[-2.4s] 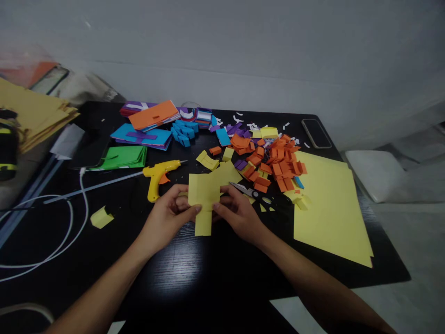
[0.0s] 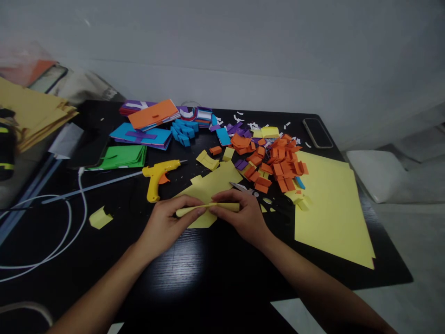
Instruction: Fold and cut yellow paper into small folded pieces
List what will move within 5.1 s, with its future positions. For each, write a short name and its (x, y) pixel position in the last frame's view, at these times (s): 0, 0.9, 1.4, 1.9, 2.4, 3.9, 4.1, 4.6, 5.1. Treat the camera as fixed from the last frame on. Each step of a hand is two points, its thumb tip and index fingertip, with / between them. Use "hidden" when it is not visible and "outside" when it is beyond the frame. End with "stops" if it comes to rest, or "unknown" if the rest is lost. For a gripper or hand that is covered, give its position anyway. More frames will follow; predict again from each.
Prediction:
folded yellow paper piece: (207, 210) (207, 206) (204, 209) (215, 188) (209, 201) (206, 213) (206, 213) (203, 197) (207, 202)
left hand: (205, 209)/(205, 208) (195, 197)/(194, 202) (194, 196)/(194, 201) (193, 199)/(197, 190) (204, 207)/(202, 207) (204, 211)/(205, 214) (204, 210)/(205, 212) (197, 195)/(195, 198) (206, 205)/(200, 210)
right hand: (209, 208)/(212, 200) (216, 200)/(217, 199) (211, 208)/(214, 205) (214, 204)/(220, 190) (212, 205)/(212, 200) (208, 208)/(208, 211) (208, 208)/(208, 209) (219, 194)/(216, 187) (209, 206)/(215, 202)

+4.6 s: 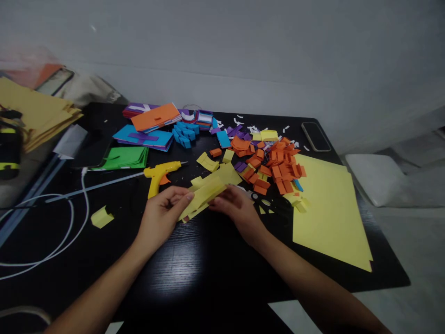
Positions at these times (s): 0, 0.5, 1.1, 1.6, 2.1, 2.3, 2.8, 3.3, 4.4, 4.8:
folded yellow paper piece: (202, 198) (206, 203) (206, 212) (208, 217) stops
left hand: (197, 196)/(195, 199) (206, 206)/(200, 210) (205, 209)/(203, 209) (196, 206)/(201, 211) (204, 209)/(204, 204) (204, 209)/(204, 208) (207, 212)/(205, 209) (203, 209)/(206, 209) stops
right hand: (219, 195)/(215, 188) (208, 207)/(214, 203) (207, 211)/(212, 207) (215, 206)/(210, 198) (208, 210)/(210, 205) (208, 210)/(210, 206) (208, 208)/(209, 206) (209, 208)/(209, 207) (206, 209)/(208, 212) (206, 210)/(207, 213)

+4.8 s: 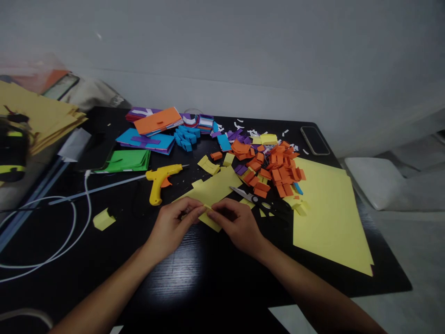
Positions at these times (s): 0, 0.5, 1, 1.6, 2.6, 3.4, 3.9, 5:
right hand: (208, 213)/(208, 215) (208, 213)/(208, 215) (208, 212)/(209, 216) (208, 212)/(210, 216) (206, 212)/(207, 215) (207, 213)/(206, 211) (210, 211)/(211, 202) (211, 211)/(209, 206)

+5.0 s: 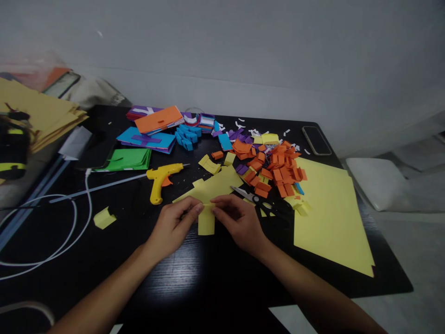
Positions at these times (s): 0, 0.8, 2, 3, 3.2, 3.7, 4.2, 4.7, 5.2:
folded yellow paper piece: (207, 219) (206, 197) (205, 200) (194, 271) (240, 330) (229, 263) (222, 216) (258, 185) (237, 170)
black-handled scissors: (254, 199) (254, 199) (254, 199) (254, 199) (254, 199) (248, 196) (246, 196) (217, 185) (208, 190)
left hand: (201, 206)/(203, 216) (199, 207)/(203, 205) (199, 208)/(202, 205) (209, 200)/(208, 207) (244, 216)/(254, 215) (252, 224)/(252, 226) (227, 216)/(231, 210) (206, 207)/(200, 207) (199, 213)/(187, 212)
right hand: (212, 210)/(210, 205) (212, 208)/(212, 204) (211, 210)/(216, 203) (213, 273)/(204, 248) (247, 320)/(225, 299) unknown

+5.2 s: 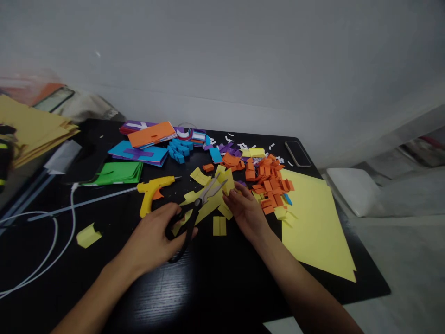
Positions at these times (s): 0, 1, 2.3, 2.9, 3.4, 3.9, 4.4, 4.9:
folded yellow paper piece: (227, 182) (215, 191) (219, 191) (218, 192) (225, 187) (217, 192) stops
black-handled scissors: (199, 202) (201, 214) (196, 201) (191, 198) (194, 203) (200, 212) stops
left hand: (190, 226)/(178, 226) (180, 232)/(183, 224) (190, 223)/(173, 235) (189, 219)/(174, 231) (190, 224)/(175, 228) (181, 230)/(180, 223) (181, 232)/(182, 228) (184, 231)/(181, 233)
right hand: (231, 190)/(234, 184) (226, 201)/(230, 196) (225, 198)/(228, 192) (227, 201)/(225, 195) (229, 195)/(232, 186) (225, 199)/(230, 191) (224, 202)/(230, 194) (225, 201)/(230, 195)

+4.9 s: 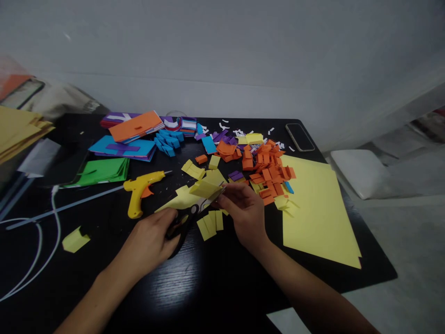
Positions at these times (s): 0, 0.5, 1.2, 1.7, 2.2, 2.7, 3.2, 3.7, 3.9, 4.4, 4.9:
folded yellow paper piece: (206, 189) (214, 194) (202, 217) (192, 219) (192, 218) (195, 219) (195, 219) (193, 223) (194, 222) (196, 220) (196, 217)
black-handled scissors: (195, 210) (187, 194) (186, 218) (202, 213) stops
left hand: (178, 228)/(175, 230) (182, 218)/(166, 233) (189, 224)/(187, 217) (191, 218)/(191, 223) (190, 216)/(190, 222) (187, 213)/(190, 220) (191, 221)/(192, 221) (190, 226)/(194, 223) (187, 227)/(194, 224) (183, 225)/(192, 218) (195, 224)/(194, 227)
right hand: (217, 195)/(223, 189) (216, 196)/(221, 185) (197, 232)/(202, 207) (189, 234)/(197, 221) (189, 233)/(196, 219) (197, 217)/(198, 210) (195, 220)/(195, 216) (192, 223)/(192, 222) (191, 225)/(193, 217) (196, 221)/(199, 209) (195, 219)/(198, 211)

